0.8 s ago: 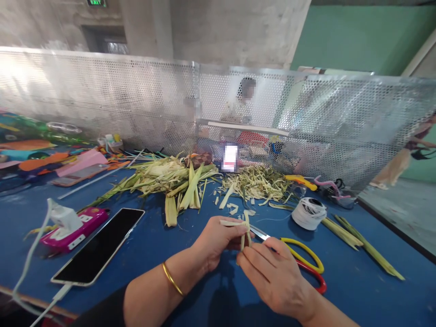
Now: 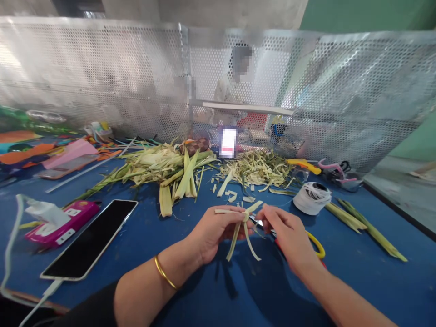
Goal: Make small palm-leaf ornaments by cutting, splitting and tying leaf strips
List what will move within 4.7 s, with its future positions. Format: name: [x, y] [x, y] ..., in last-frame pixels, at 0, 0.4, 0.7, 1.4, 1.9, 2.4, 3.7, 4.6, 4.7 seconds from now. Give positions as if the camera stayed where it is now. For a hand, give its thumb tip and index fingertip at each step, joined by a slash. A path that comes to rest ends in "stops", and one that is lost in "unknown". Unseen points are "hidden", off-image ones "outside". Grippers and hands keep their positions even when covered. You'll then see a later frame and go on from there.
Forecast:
tied bunch of palm-leaf strips: [245, 216] [249, 228] [249, 233] [249, 228] [249, 227] [247, 219] [258, 244] [251, 231] [251, 232]
left hand: [248, 216]/[248, 213] [259, 226]/[251, 231] [261, 234]/[255, 236] [259, 221]/[260, 232] [262, 227]/[256, 238] [258, 221]/[251, 230] [267, 241]/[267, 253] [263, 224]/[259, 240] [264, 230]/[259, 242]
right hand: [262, 208]/[259, 226] [253, 214]/[257, 227] [256, 212]/[262, 227] [261, 208]/[261, 218] [257, 209]/[257, 223] [253, 227]/[264, 245] [248, 219]/[250, 227] [260, 226]/[257, 232] [261, 225]/[263, 234]

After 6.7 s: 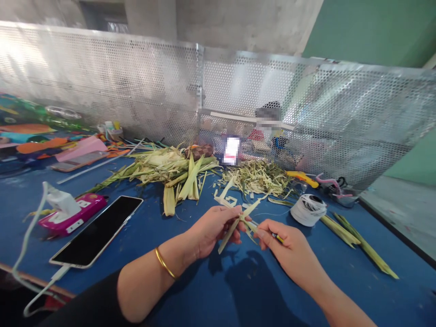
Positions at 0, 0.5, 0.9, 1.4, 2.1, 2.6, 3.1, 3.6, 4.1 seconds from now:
tied bunch of palm-leaf strips: [242, 218] [249, 228] [250, 231] [250, 197] [247, 201] [259, 198] [250, 208] [246, 204] [246, 207]
left hand: [247, 209]/[250, 221] [260, 232]/[253, 241] [261, 233]/[252, 241] [254, 192]/[257, 198] [254, 201]/[255, 203] [251, 203]/[257, 197] [258, 205]/[259, 213] [247, 196]/[247, 199] [252, 206]/[249, 206]
right hand: [255, 231]/[260, 249] [250, 217]/[248, 225] [254, 212]/[251, 222] [262, 197]/[260, 204] [258, 204]/[256, 208] [265, 199]/[262, 205] [260, 205]/[259, 209] [251, 213]/[257, 224] [262, 202]/[253, 194]

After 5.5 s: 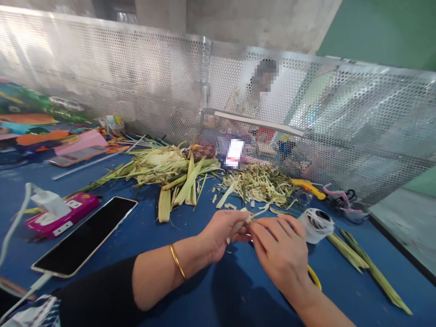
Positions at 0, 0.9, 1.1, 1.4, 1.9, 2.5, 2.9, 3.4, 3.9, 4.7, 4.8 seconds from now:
left hand: [251, 215]/[255, 221] [256, 219]/[257, 219] [258, 217]/[257, 219] [250, 216]/[250, 213] [253, 216]/[251, 213] [249, 215]/[252, 213] [244, 213]/[248, 213] [254, 217]/[254, 222] [265, 232]/[262, 237] [252, 211]/[246, 214] [253, 212]/[247, 215]
right hand: [254, 227]/[248, 227] [252, 225]/[250, 228] [255, 220]/[254, 225] [256, 220]/[255, 218] [256, 226]/[247, 226] [258, 225]/[250, 228] [259, 229]/[250, 227] [258, 227]/[249, 227] [258, 219]/[260, 229] [257, 214]/[255, 212] [259, 214]/[257, 212]

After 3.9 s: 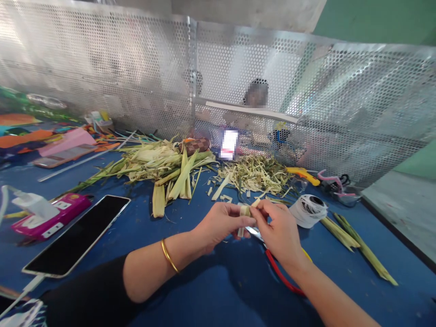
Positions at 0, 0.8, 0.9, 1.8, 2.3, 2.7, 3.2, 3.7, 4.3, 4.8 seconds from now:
tied bunch of palm-leaf strips: [245, 213] [240, 203] [240, 204] [244, 208] [243, 211] [244, 214] [246, 217] [245, 226] [249, 227] [252, 237]
left hand: [258, 221]/[255, 226] [245, 201]/[239, 205] [246, 202]/[240, 206] [248, 210]/[246, 214] [247, 215]/[244, 214] [248, 218]/[247, 218] [248, 223]/[247, 214] [243, 228]/[248, 204] [242, 228]/[247, 207] [253, 246]/[253, 254]
right hand: [251, 208]/[254, 218] [250, 204]/[249, 202] [252, 203]/[251, 202] [252, 207]/[250, 210] [250, 209]/[248, 211] [248, 210]/[251, 208] [245, 212]/[246, 211] [245, 217]/[246, 222] [248, 216]/[249, 222] [249, 210]/[249, 217]

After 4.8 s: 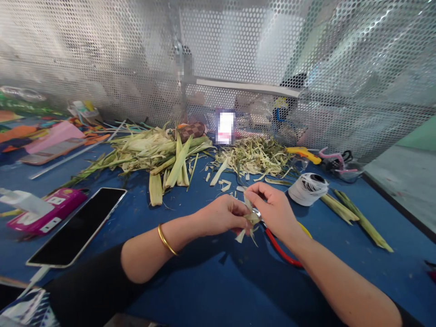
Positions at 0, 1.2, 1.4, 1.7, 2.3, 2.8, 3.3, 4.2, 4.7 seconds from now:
tied bunch of palm-leaf strips: [250, 219] [242, 201] [239, 201] [237, 195] [237, 192] stops
left hand: [252, 227]/[252, 234] [254, 206]/[248, 213] [251, 204]/[247, 210] [246, 199]/[238, 207] [248, 193]/[242, 200] [248, 194]/[244, 198] [243, 191]/[241, 191] [250, 193]/[241, 198] [246, 186]/[236, 196]
right hand: [246, 192]/[247, 199] [248, 192]/[251, 201] [251, 189]/[249, 191] [234, 215]/[227, 213] [240, 214]/[230, 211] [239, 210]/[233, 209] [233, 225]/[226, 220] [242, 198]/[244, 207] [247, 195]/[253, 208]

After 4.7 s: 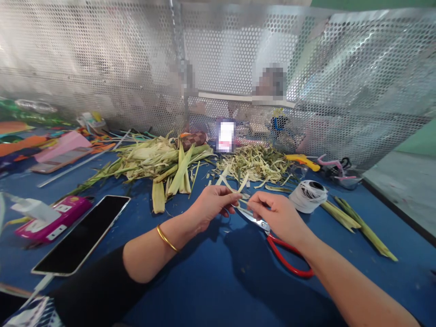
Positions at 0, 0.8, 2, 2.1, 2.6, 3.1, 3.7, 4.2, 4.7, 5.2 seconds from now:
tied bunch of palm-leaf strips: [238, 197] [246, 207] [246, 213] [244, 208] [248, 214] [236, 194] [238, 199] [236, 198] [241, 207] [246, 224]
left hand: [247, 193]/[237, 203] [253, 210]/[246, 217] [252, 205]/[250, 218] [249, 199]/[246, 213] [256, 213]/[247, 222] [242, 199]/[244, 199] [244, 203]/[244, 201] [241, 196]/[238, 201] [246, 195]/[242, 213] [252, 225]/[252, 232]
right hand: [249, 203]/[254, 215] [250, 195]/[255, 207] [257, 186]/[254, 186] [257, 185]/[253, 191] [249, 194]/[250, 204] [240, 215]/[227, 207] [236, 228]/[223, 222] [243, 205]/[242, 215] [250, 190]/[250, 203] [247, 196]/[244, 193]

